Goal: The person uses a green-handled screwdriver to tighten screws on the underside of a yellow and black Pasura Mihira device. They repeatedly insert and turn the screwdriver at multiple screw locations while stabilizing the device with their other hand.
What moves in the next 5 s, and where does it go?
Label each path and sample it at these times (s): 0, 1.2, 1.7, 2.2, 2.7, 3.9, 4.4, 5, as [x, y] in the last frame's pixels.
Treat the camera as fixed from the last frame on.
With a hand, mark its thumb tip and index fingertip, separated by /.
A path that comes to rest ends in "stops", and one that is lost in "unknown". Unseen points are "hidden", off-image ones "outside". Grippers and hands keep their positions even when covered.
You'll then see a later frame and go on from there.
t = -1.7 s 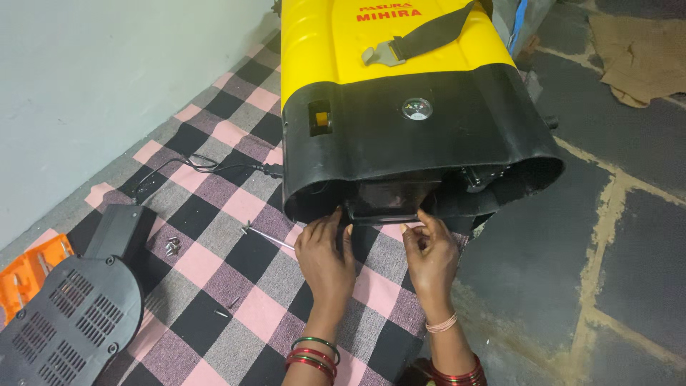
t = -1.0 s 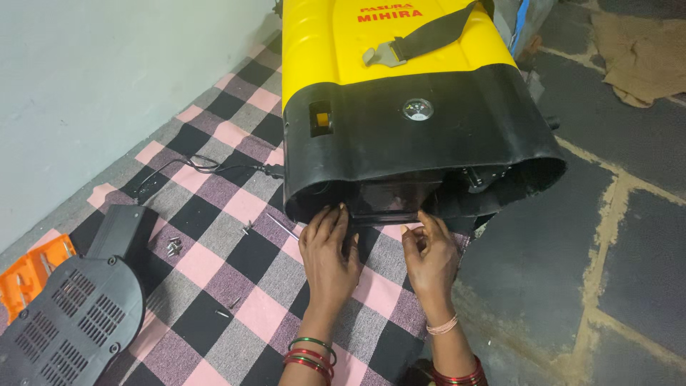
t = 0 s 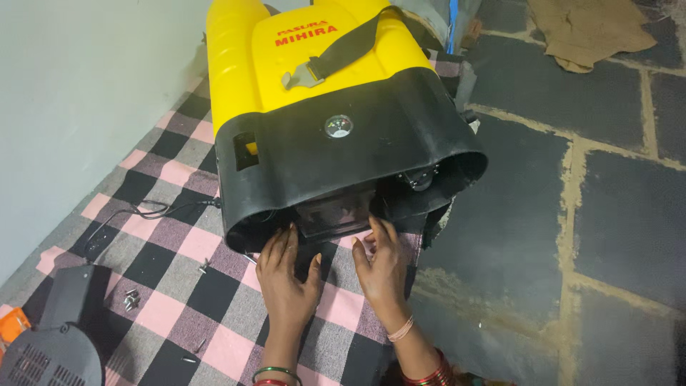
green-handled screwdriver: [252, 259] [252, 259] [278, 263] [283, 275] [281, 272] [331, 288] stops
small metal screw: [190, 360] [190, 360] [190, 360] [186, 354] [183, 348] [301, 228] stops
left hand: [320, 257]/[290, 224] [289, 257]/[287, 244] [258, 268]/[256, 251] [161, 314]/[156, 300] [168, 358]/[166, 345] [291, 234]/[298, 233] [290, 223]/[299, 231] [287, 222]/[295, 231]
right hand: [356, 244]/[373, 218] [362, 238]/[378, 216] [292, 292]/[291, 269] [289, 302]/[279, 275] [286, 299]/[281, 278] [329, 321]/[324, 292] [336, 319]/[333, 290] [335, 318]/[331, 290]

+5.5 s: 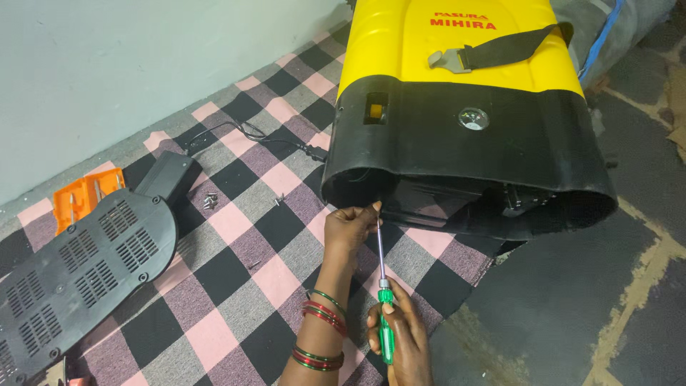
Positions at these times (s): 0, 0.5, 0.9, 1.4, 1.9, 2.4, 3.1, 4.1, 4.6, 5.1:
green-handled screwdriver: [384, 284] [383, 280] [383, 279] [380, 283] [382, 281] [382, 279] [381, 275] [380, 265] stops
left hand: [378, 204]/[376, 218] [374, 208]/[376, 213] [372, 209]/[376, 214] [374, 209]/[376, 216] [373, 209]/[375, 215] [374, 208]/[376, 215] [373, 206]/[376, 212] [373, 208]/[368, 197] [373, 208]/[375, 193] [373, 207]/[376, 195]
right hand: [388, 305]/[385, 281] [387, 300]/[383, 277] [385, 301]/[384, 275] [380, 303]/[377, 277] [383, 299]/[381, 275] [384, 298]/[380, 275] [382, 294]/[380, 269] [381, 282]/[381, 260] stops

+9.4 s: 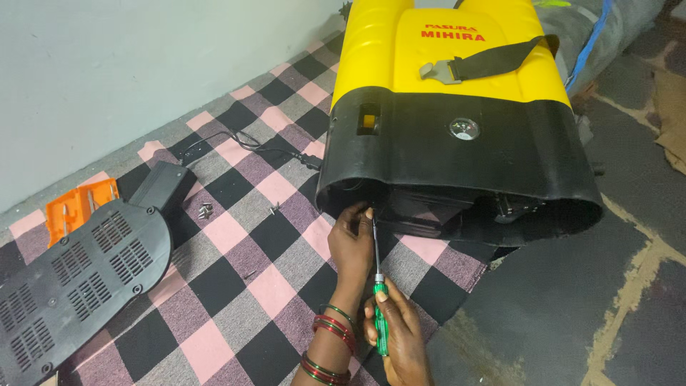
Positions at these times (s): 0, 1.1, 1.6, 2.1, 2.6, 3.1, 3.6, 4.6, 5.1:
green-handled screwdriver: [379, 279] [372, 278] [372, 276] [373, 277] [369, 278] [367, 279] [366, 285] [369, 279] [367, 279]
left hand: [369, 211]/[364, 205] [378, 241]/[377, 244] [377, 241]/[382, 246] [381, 244]/[376, 249] [374, 248]/[384, 254] [374, 248]/[373, 252] [371, 266]/[376, 255] [376, 255]/[379, 256] [373, 262]/[378, 268]
right hand: [381, 294]/[374, 274] [360, 306]/[358, 290] [372, 296]/[357, 288] [366, 312]/[362, 291] [377, 297]/[359, 292] [361, 304]/[355, 305] [374, 303]/[359, 299] [362, 314]/[369, 301] [377, 303]/[353, 294]

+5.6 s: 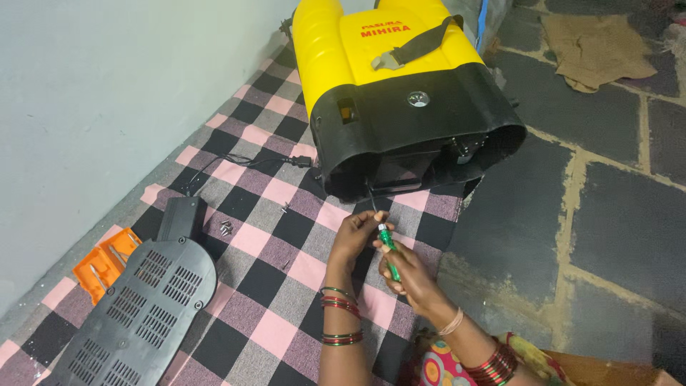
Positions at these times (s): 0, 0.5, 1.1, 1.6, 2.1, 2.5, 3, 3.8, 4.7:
left hand: [380, 215]/[385, 219] [380, 217]/[383, 219] [380, 217]/[384, 222] [379, 219]/[386, 223] [384, 217]/[383, 222] [384, 226]/[386, 217] [390, 226]/[386, 214] [393, 220]/[383, 205] [386, 221]/[382, 204]
right hand: [387, 249]/[375, 247] [383, 254]/[385, 242] [394, 243]/[376, 245] [385, 252]/[377, 247] [392, 256]/[394, 241] [404, 245]/[383, 250] [393, 253]/[383, 249] [389, 251]/[388, 250] [402, 245]/[387, 245]

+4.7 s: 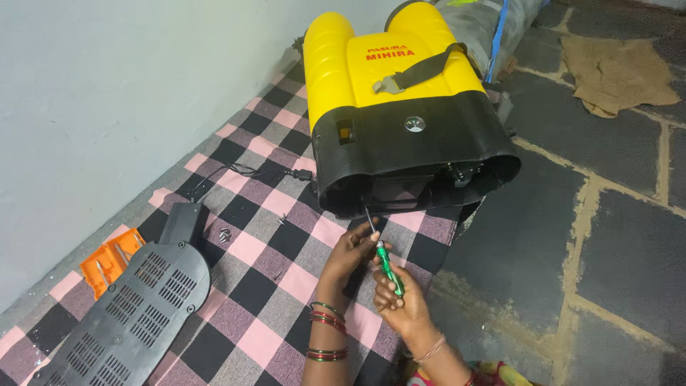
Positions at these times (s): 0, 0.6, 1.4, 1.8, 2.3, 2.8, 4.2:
green-handled screwdriver: [379, 244] [376, 249] [373, 239] [358, 271] [362, 277] [368, 279] [472, 259]
small metal screw: [280, 272] [280, 272] [280, 272] [280, 272] [280, 272] [287, 271] [415, 222]
left hand: [378, 238]/[376, 221] [382, 237]/[372, 220] [367, 228]/[373, 222] [283, 234]/[286, 237] [289, 271]/[275, 261] [293, 286]/[294, 271] [420, 223]/[416, 224]
right hand: [391, 264]/[377, 262] [376, 268]/[368, 271] [384, 256]/[371, 259] [369, 296]/[373, 281] [376, 292]/[379, 281] [382, 295]/[385, 284] [486, 281]/[469, 281]

